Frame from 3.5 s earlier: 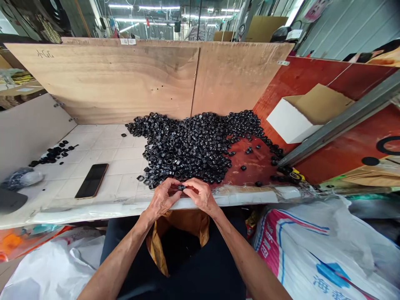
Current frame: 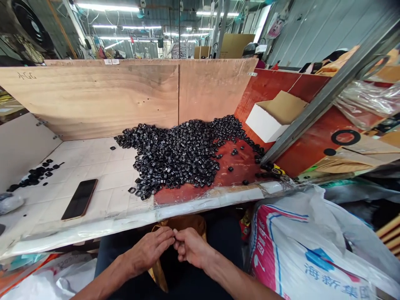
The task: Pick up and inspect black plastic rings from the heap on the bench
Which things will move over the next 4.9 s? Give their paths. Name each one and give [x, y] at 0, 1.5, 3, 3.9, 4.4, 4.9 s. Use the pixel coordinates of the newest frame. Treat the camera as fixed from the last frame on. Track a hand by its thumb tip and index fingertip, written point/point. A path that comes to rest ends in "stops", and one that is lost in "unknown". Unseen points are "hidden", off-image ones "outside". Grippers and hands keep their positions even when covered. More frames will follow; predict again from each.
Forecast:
black plastic ring: hidden hidden [178, 201] [177, 205] [177, 204] [181, 222]
left hand: [206, 253]/[218, 247] [214, 201]/[216, 197] [215, 203]/[214, 197] [214, 204]/[215, 198] [214, 203]/[214, 197] [216, 225]/[219, 219]
right hand: [209, 228]/[213, 241] [231, 195]/[228, 190] [219, 201]/[216, 197] [218, 199]/[215, 202] [218, 203]/[219, 205] unknown

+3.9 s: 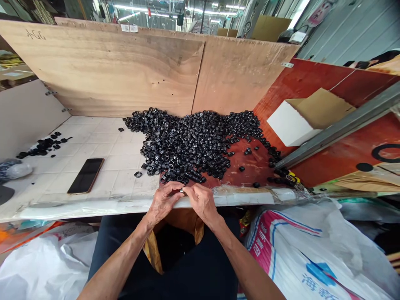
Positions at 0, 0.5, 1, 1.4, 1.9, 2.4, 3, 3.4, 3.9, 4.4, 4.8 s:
black plastic ring: [182, 191] [183, 190] [185, 208] hidden hidden hidden hidden hidden hidden hidden hidden
black plastic ring: hidden hidden [184, 189] [183, 185] [185, 188] [189, 187] [190, 190] [190, 190] [189, 190] [185, 200] [182, 209]
left hand: [220, 195]/[221, 189] [220, 194]/[221, 188] [220, 216]/[224, 211] [221, 191]/[221, 187] [222, 195]/[223, 187] [224, 196]/[225, 191] [225, 197]/[226, 194] [225, 197]/[225, 192] [224, 197]/[225, 192] [221, 212]/[227, 209] [220, 217]/[220, 215]

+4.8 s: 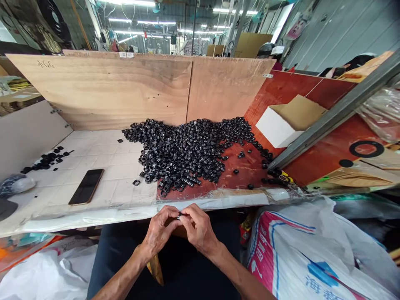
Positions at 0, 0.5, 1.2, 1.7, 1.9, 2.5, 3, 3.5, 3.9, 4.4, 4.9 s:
left hand: [217, 221]/[217, 219] [214, 229]/[221, 227] [206, 196]/[206, 192] [212, 198]/[211, 191] [214, 201]/[213, 194] [212, 202]/[214, 197] [211, 198]/[211, 193] [211, 200]/[211, 196] stops
right hand: [221, 217]/[219, 218] [217, 214]/[220, 229] [232, 189]/[229, 187] [222, 194]/[221, 189] [217, 198]/[213, 194] [215, 197]/[212, 196] [215, 196]/[209, 191] [214, 195]/[211, 195] [215, 195]/[208, 194] [212, 195]/[211, 197] [213, 200]/[213, 201]

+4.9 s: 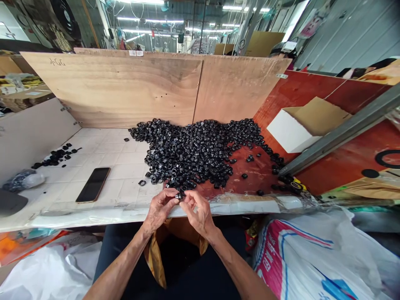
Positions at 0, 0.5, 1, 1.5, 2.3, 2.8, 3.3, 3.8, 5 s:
black plastic ring: [181, 196] [182, 206] [185, 212] hidden hidden hidden hidden hidden hidden
left hand: [215, 200]/[215, 197] [218, 211]/[218, 209] [220, 223]/[220, 219] [218, 234]/[229, 232] [225, 197]/[228, 193] [229, 199]/[229, 193] [228, 198]/[228, 195] [230, 201]/[230, 194] [230, 201]/[230, 196]
right hand: [220, 202]/[220, 204] [223, 210]/[222, 209] [226, 223]/[223, 224] [223, 221]/[230, 236] [235, 188]/[234, 185] [233, 196]/[230, 194] [233, 198]/[233, 194] [233, 198]/[233, 192] [234, 201]/[233, 202]

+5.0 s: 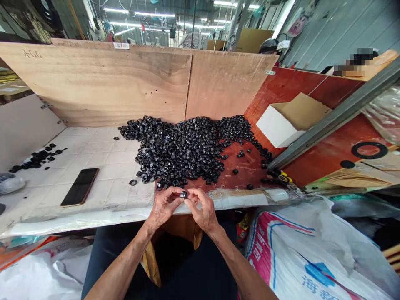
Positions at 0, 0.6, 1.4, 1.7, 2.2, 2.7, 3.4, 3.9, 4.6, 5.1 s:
black plastic ring: [184, 194] [178, 212] hidden hidden hidden hidden hidden hidden hidden hidden
black plastic ring: hidden hidden [161, 195] [164, 196] [164, 201] [168, 195] [170, 197] [169, 199] [167, 208] [169, 209]
left hand: [221, 199]/[221, 194] [218, 221]/[220, 214] [197, 197]/[198, 191] [202, 199]/[203, 192] [198, 194]/[200, 196] [208, 197]/[208, 195] [208, 201]/[208, 195] stops
right hand: [225, 199]/[224, 200] [222, 214]/[221, 219] [219, 191]/[217, 188] [218, 193]/[212, 190] [217, 193]/[214, 190] [218, 194]/[214, 191] [213, 198]/[209, 193] [212, 197]/[209, 197] [208, 198]/[207, 199] [206, 196]/[206, 200]

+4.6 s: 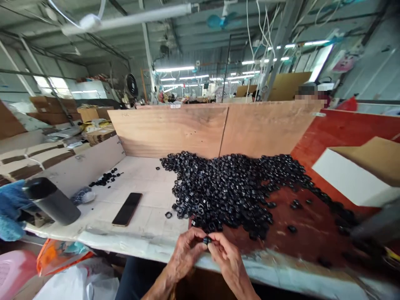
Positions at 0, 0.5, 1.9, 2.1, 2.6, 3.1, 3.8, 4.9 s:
black plastic ring: [207, 241] [207, 242] [206, 231] [206, 229] [206, 230] [208, 231] [208, 230] [209, 242]
left hand: [245, 246]/[245, 242] [243, 245]/[245, 241] [246, 242]/[245, 238] [245, 241]/[244, 238] [246, 244]/[244, 238] [246, 242]/[244, 239] [246, 243]/[244, 238] [249, 259]/[248, 255]
right hand: [247, 242]/[245, 242] [244, 239]/[243, 244] [252, 241]/[245, 238] [250, 241]/[246, 239] [252, 243]/[244, 238] [252, 241]/[246, 237] [250, 239]/[247, 235] [252, 261]/[251, 263]

